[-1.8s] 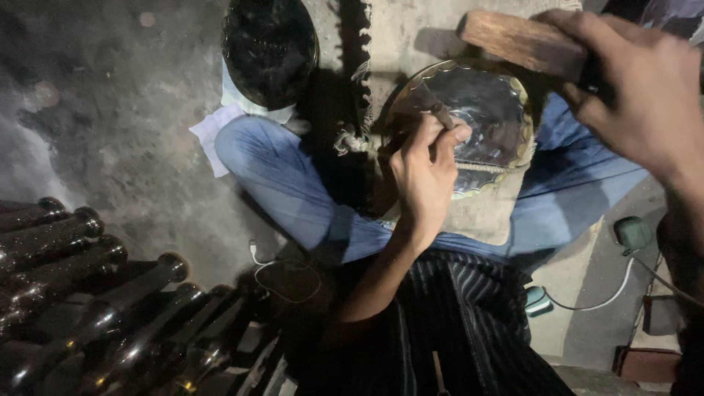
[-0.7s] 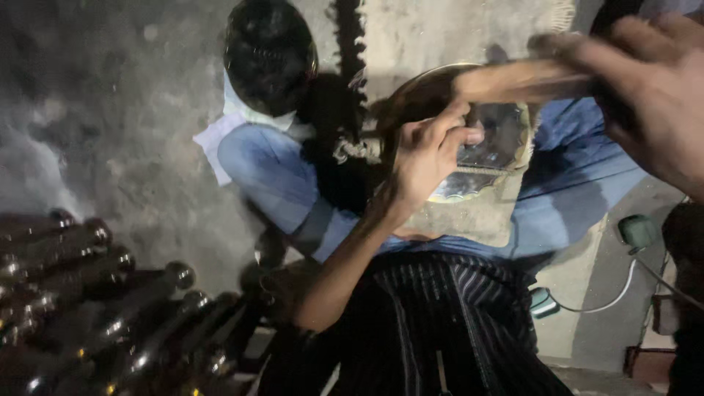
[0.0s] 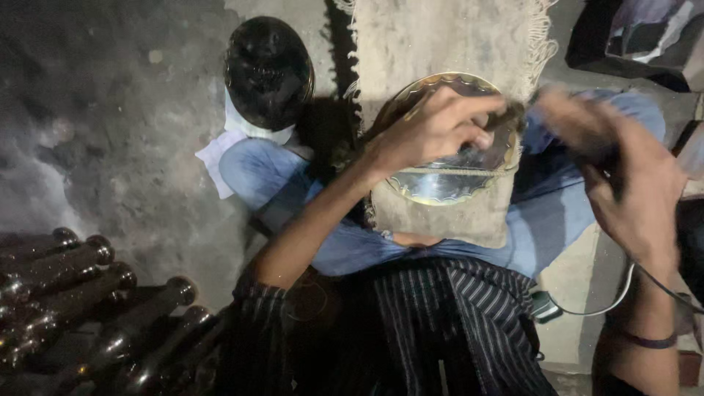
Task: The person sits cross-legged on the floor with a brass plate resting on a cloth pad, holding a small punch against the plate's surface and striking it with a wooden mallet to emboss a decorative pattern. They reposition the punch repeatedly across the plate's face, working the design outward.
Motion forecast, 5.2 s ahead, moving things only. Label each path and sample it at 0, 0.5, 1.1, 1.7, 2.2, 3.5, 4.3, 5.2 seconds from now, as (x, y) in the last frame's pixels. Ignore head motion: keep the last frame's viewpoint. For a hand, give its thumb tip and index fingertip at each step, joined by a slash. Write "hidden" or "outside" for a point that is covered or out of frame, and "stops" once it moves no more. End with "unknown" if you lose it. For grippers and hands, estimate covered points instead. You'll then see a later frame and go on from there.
wooden mallet block: (577, 123) (641, 146) (619, 73) (490, 82) (495, 28) (535, 87) (538, 77) (623, 94)
small metal punch: (504, 116) (519, 125) (491, 107) (445, 118) (434, 121) (463, 100) (434, 71) (519, 126)
left hand: (491, 136)/(512, 100) (498, 135)/(530, 104) (472, 124)/(490, 98) (447, 126)/(449, 120) (446, 131)/(447, 125) (462, 115)/(456, 101) (446, 96)/(437, 87) (491, 138)/(519, 110)
right hand: (586, 171)/(603, 108) (599, 146)/(689, 114) (593, 121)/(587, 78) (555, 96)/(528, 42) (554, 48)/(548, 23) (584, 131)/(564, 66) (504, 126)/(540, 103) (592, 143)/(636, 109)

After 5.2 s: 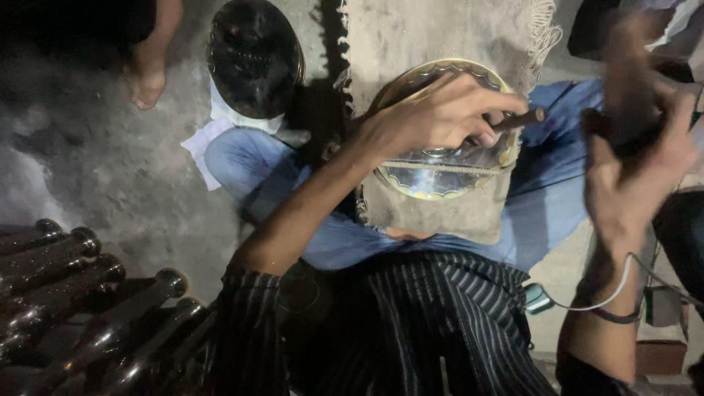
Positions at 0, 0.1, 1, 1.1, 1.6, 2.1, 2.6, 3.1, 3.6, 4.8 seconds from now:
wooden mallet block: (629, 88) (674, 117) (663, 42) (657, 30) (570, 19) (494, 41) (444, 77) (469, 56) (564, 57) (642, 142)
small metal punch: (518, 120) (519, 121) (477, 104) (477, 100) (454, 109) (426, 119) (429, 123) (439, 113) (478, 102) (511, 124)
left hand: (488, 132)/(518, 103) (482, 133)/(520, 107) (461, 123)/(472, 97) (464, 119)/(472, 88) (450, 128)/(452, 119) (445, 125)/(435, 122) (446, 129)/(440, 126) (450, 124)/(446, 118) (475, 120)/(482, 93) (493, 139)/(522, 105)
right hand: (594, 139)/(643, 104) (608, 129)/(684, 95) (603, 79)/(632, 53) (586, 78)/(621, 41) (565, 73)/(566, 31) (575, 62)/(550, 14) (533, 65)/(497, 33) (580, 65)/(520, 25) (598, 99)/(616, 46) (581, 163)/(618, 139)

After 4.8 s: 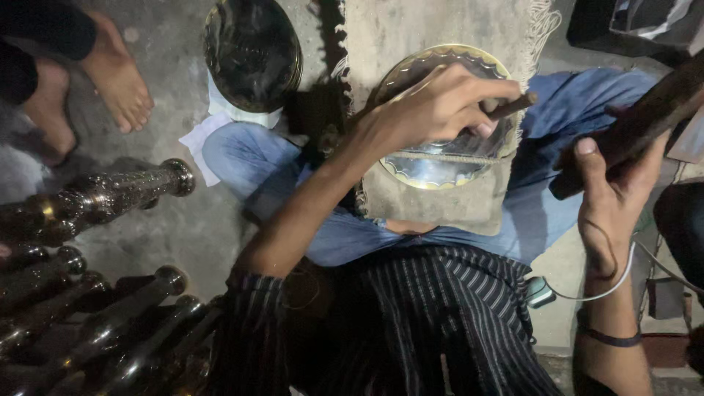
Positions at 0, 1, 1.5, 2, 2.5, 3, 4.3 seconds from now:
wooden mallet block: (644, 123) (641, 107) (608, 30) (531, 31) (496, 3) (470, 65) (640, 103)
small metal punch: (510, 108) (498, 103) (475, 95) (427, 103) (422, 110) (436, 106) (521, 105)
left hand: (493, 124)/(522, 88) (469, 123)/(497, 92) (457, 121)/(469, 82) (439, 115)/(433, 112) (437, 118)/(434, 115) (442, 124)/(443, 115) (492, 124)/(523, 91)
right hand: (582, 147)/(618, 122) (598, 148)/(599, 99) (563, 91)/(569, 38) (519, 79)/(543, 17) (552, 52)/(516, 33) (552, 54)/(501, 9) (590, 135)/(646, 97)

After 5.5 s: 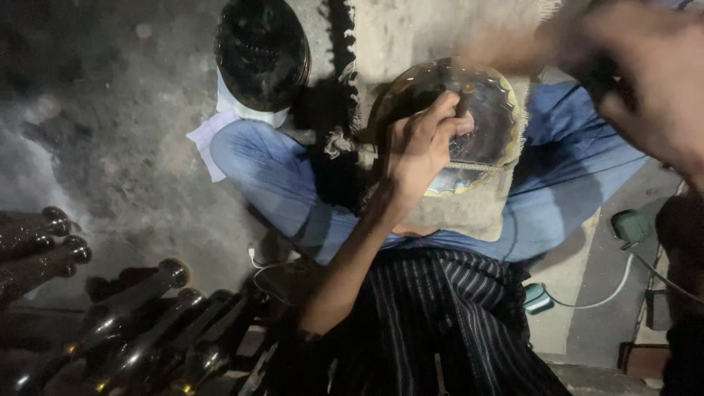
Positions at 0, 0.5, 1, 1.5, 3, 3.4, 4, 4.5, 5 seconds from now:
wooden mallet block: (533, 46) (524, 42) (568, 116) (528, 47) (603, 125) (616, 108) (558, 58) (524, 41) outside
small metal punch: (463, 102) (428, 114) (432, 113) (428, 118) (516, 115) (515, 121) (490, 101) (436, 110) (429, 110)
left hand: (458, 122)/(453, 96) (442, 124)/(435, 112) (446, 127)/(438, 124) (436, 124)/(438, 128) (481, 134)/(514, 112) (477, 136)/(509, 118) (469, 123)/(485, 98) (444, 120)/(440, 115) (443, 120)/(439, 118)
right hand: (583, 93)/(579, 32) (508, 96)/(553, 59) (522, 153)/(556, 126) (565, 82)/(578, 24) (564, 154)/(616, 116) (580, 136)/(623, 91) (576, 114)/(578, 42) (533, 93)/(546, 26) (554, 40)/(558, 2)

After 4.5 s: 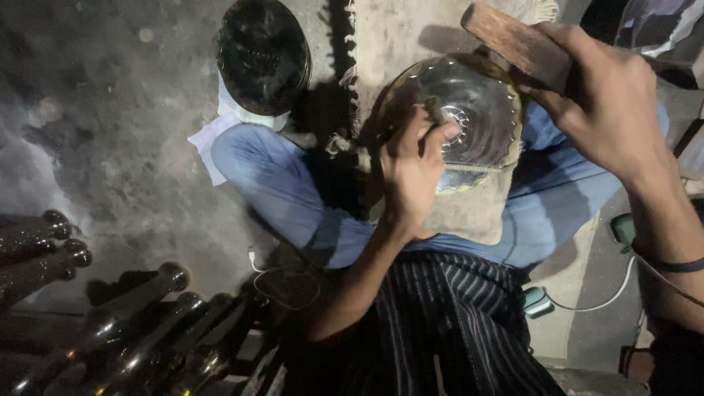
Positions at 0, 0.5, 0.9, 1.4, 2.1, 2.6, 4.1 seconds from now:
wooden mallet block: (523, 46) (522, 1) (461, 76) (560, 40) (606, 107) (655, 98) (523, 82)
small metal punch: (436, 114) (429, 114) (441, 114) (466, 106) (508, 111) (521, 118) (467, 102)
left hand: (443, 124)/(440, 119) (442, 123)/(439, 122) (448, 122)/(442, 124) (460, 123)/(463, 95) (490, 128)/(513, 92) (485, 140)/(520, 106) (463, 114)/(461, 101)
right hand: (532, 97)/(543, 32) (552, 46)/(555, 8) (543, 59)/(502, 17) (559, 84)/(582, 21) (566, 147)/(608, 140) (586, 131)/(624, 122) (583, 123)/(564, 62)

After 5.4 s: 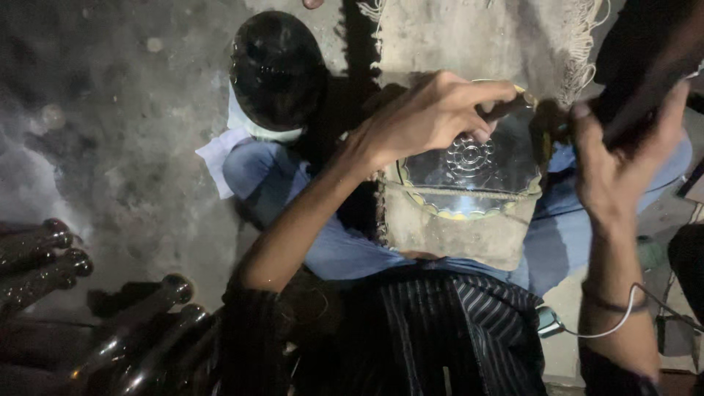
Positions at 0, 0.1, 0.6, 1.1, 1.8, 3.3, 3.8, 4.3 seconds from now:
wooden mallet block: (655, 88) (615, 75) (593, 147) (586, 191) (554, 192) (504, 82) (434, 95) (403, 124)
small metal punch: (506, 109) (504, 110) (516, 116) (520, 143) (516, 153) (452, 118) (430, 127) (417, 143)
left hand: (487, 122)/(515, 93) (487, 123)/(512, 103) (487, 127)/(518, 101) (485, 142)/(532, 136) (481, 147)/(528, 139) (453, 131)/(450, 97) (434, 137)/(444, 133) (436, 145)/(432, 136)
right hand: (583, 129)/(647, 88) (584, 145)/(635, 98) (585, 194)/(624, 124) (555, 217)/(600, 178) (534, 231)/(598, 198) (578, 106)/(554, 36) (543, 104)/(503, 45) (517, 106)/(439, 67)

